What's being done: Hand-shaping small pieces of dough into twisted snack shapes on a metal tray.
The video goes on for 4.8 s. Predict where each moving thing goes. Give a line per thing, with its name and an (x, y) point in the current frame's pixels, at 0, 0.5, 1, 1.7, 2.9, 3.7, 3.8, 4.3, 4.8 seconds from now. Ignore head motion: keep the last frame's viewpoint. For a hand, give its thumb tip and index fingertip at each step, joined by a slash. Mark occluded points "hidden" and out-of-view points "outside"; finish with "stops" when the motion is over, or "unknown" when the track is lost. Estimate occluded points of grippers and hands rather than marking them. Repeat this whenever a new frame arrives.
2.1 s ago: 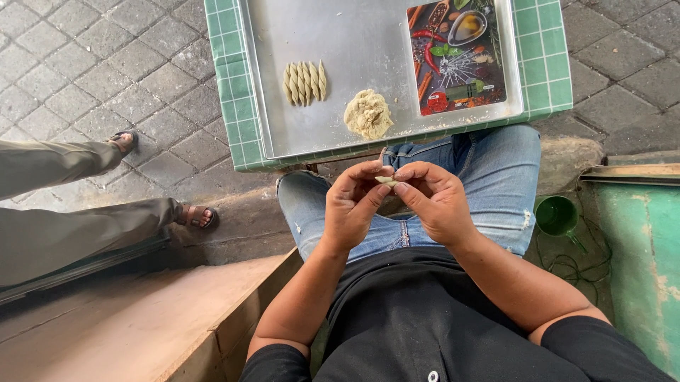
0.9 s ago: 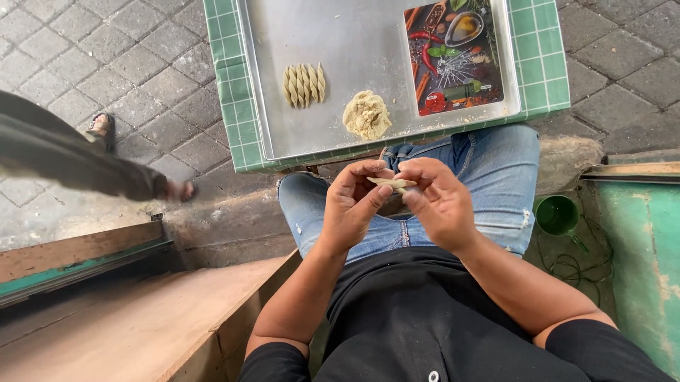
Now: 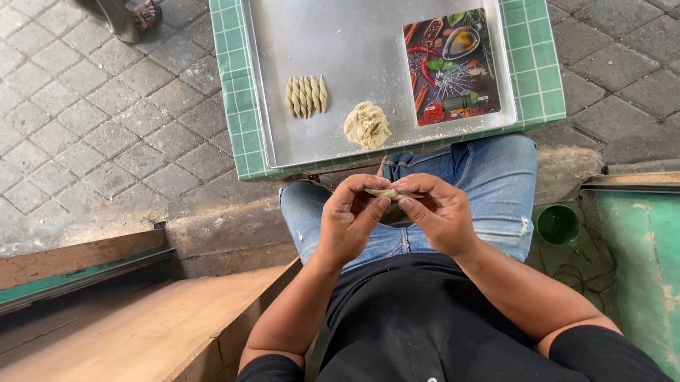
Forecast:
twisted dough piece: (389, 193) (389, 196) (395, 198) (387, 196) (395, 196) (402, 192) (402, 191) (403, 193) (409, 194)
left hand: (387, 200)/(380, 184) (385, 200)/(383, 188) (397, 203)/(396, 189) (390, 195)/(386, 184) (398, 208)/(397, 185) (407, 199)/(406, 184) (404, 196)/(405, 183) (405, 195)/(404, 183) (401, 195)/(408, 187)
right hand: (399, 199)/(400, 189) (397, 199)/(398, 191) (397, 199)/(400, 187) (398, 200)/(392, 199) (405, 197)/(409, 191) (410, 189)/(410, 184) (412, 188)/(410, 184) (410, 191)/(413, 186) (411, 195)/(416, 192)

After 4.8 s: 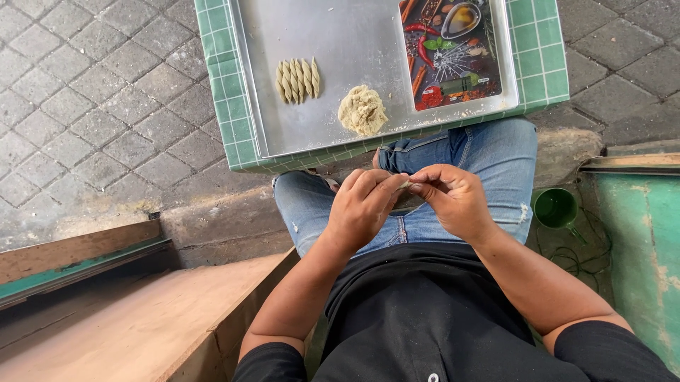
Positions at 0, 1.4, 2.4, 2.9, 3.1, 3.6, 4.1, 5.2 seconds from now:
twisted dough piece: (406, 185) (404, 191) (410, 187) (410, 191) (410, 185) (416, 195) (408, 190) (427, 192)
left hand: (397, 185)/(405, 177) (412, 195)/(409, 181) (405, 190)/(408, 181) (408, 196)/(412, 182) (401, 190)/(402, 175) (404, 201)/(408, 195) (408, 194)/(408, 183) (411, 202)/(413, 195)
right hand: (408, 185)/(413, 182) (414, 191)/(417, 189) (418, 189)/(416, 179) (415, 192)/(415, 182) (417, 192)/(421, 179) (422, 199)/(417, 188) (419, 195)/(419, 190) (427, 199)/(426, 185)

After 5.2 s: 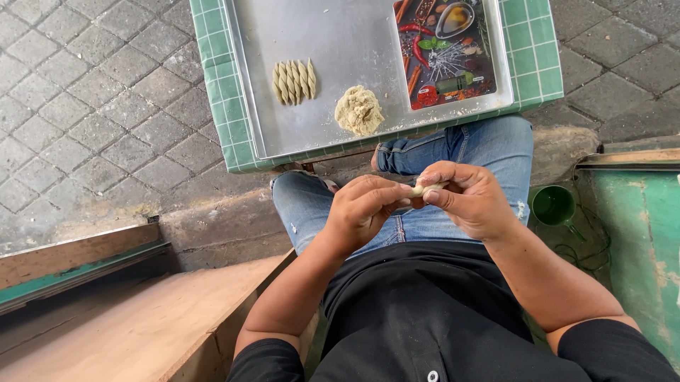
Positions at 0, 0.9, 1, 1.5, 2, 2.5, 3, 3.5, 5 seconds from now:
twisted dough piece: (423, 190) (404, 180) (402, 177) (405, 176) (384, 160) (369, 143) (321, 87) (321, 83) (317, 77)
left hand: (407, 199)/(409, 193) (402, 185)/(401, 172) (398, 182)/(396, 171) (400, 181)/(401, 175) (376, 165)/(376, 146) (359, 150)/(356, 138) (317, 95)/(313, 89) (323, 109)/(318, 96) (304, 93)/(300, 98)
right hand: (423, 197)/(422, 183) (411, 187)/(415, 172) (408, 187)/(413, 171) (410, 182)/(415, 173) (396, 160)/(398, 150) (378, 141)/(376, 132) (325, 81)/(316, 67) (322, 71)/(311, 57) (325, 60)/(325, 66)

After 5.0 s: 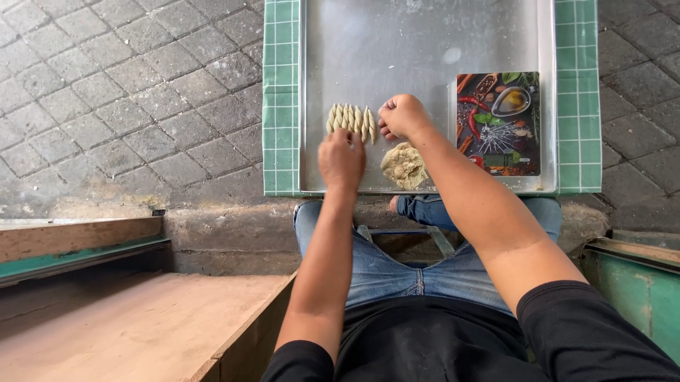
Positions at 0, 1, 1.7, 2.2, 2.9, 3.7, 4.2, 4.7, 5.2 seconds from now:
small dough ball: hidden hidden hidden hidden hidden (440, 153) (428, 153) (516, 134) (456, 170)
left hand: (355, 136)/(350, 140) (324, 122)/(327, 120) (422, 172)/(422, 136) (420, 167)/(418, 130) (421, 166)/(424, 142) (422, 159)/(422, 149) (421, 167)/(421, 144) (423, 168)/(421, 150) (418, 162)/(418, 150)
right hand: (383, 111)/(380, 116) (378, 111)/(380, 110) (422, 159)/(426, 163) (417, 158)/(419, 156) (422, 160)/(422, 152) (440, 153)/(439, 149) (429, 152)/(430, 149) (513, 138)/(515, 131) (449, 173)/(450, 167)

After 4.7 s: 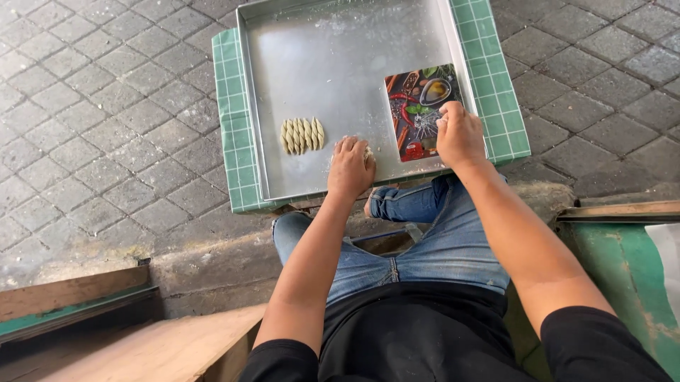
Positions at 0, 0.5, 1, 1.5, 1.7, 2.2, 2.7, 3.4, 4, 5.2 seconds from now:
small dough ball: (443, 116) (395, 153) (378, 145) (375, 144) (375, 143) (412, 106) (412, 106) (412, 106) (410, 107) (429, 116)
left hand: (370, 160)/(367, 144) (364, 154)/(362, 144) (352, 151)/(355, 144) (355, 151)/(358, 148) (355, 151)/(358, 148) (354, 152)/(357, 146) (361, 153)/(361, 148) stops
right hand: (441, 119)/(442, 113) (389, 157)/(389, 152) (373, 150)/(374, 146) (377, 146)/(373, 140) (376, 148)/(374, 140) (374, 146)/(375, 139) (367, 153)/(365, 147) (369, 152)/(367, 149) (410, 106)/(411, 104) (481, 97)/(476, 102)

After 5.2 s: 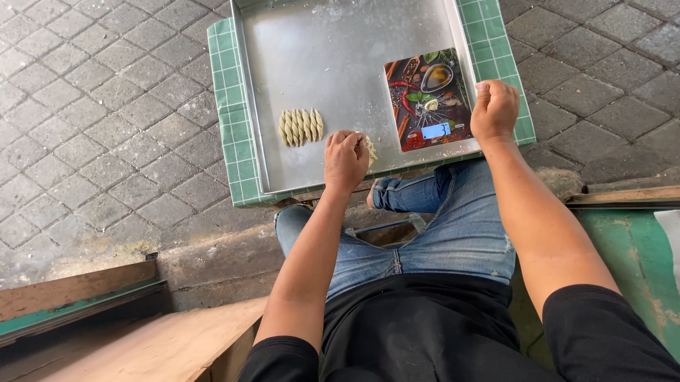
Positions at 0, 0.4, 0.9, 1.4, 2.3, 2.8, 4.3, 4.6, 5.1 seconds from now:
small dough ball: (430, 105) (430, 105) (430, 105) (430, 105) (430, 104) (430, 104) (423, 84) stops
left hand: (360, 144)/(362, 137) (360, 144)/(362, 137) (360, 145)/(360, 136) (343, 140)/(320, 126) (368, 151)/(366, 147) stops
right hand: (483, 84)/(478, 89) (483, 84)/(478, 90) (378, 152)/(382, 141) (373, 146)/(378, 149) (408, 110)/(409, 111) (436, 103)/(433, 101) (492, 83)/(480, 86) (491, 83)/(479, 87) (468, 91)/(469, 94)

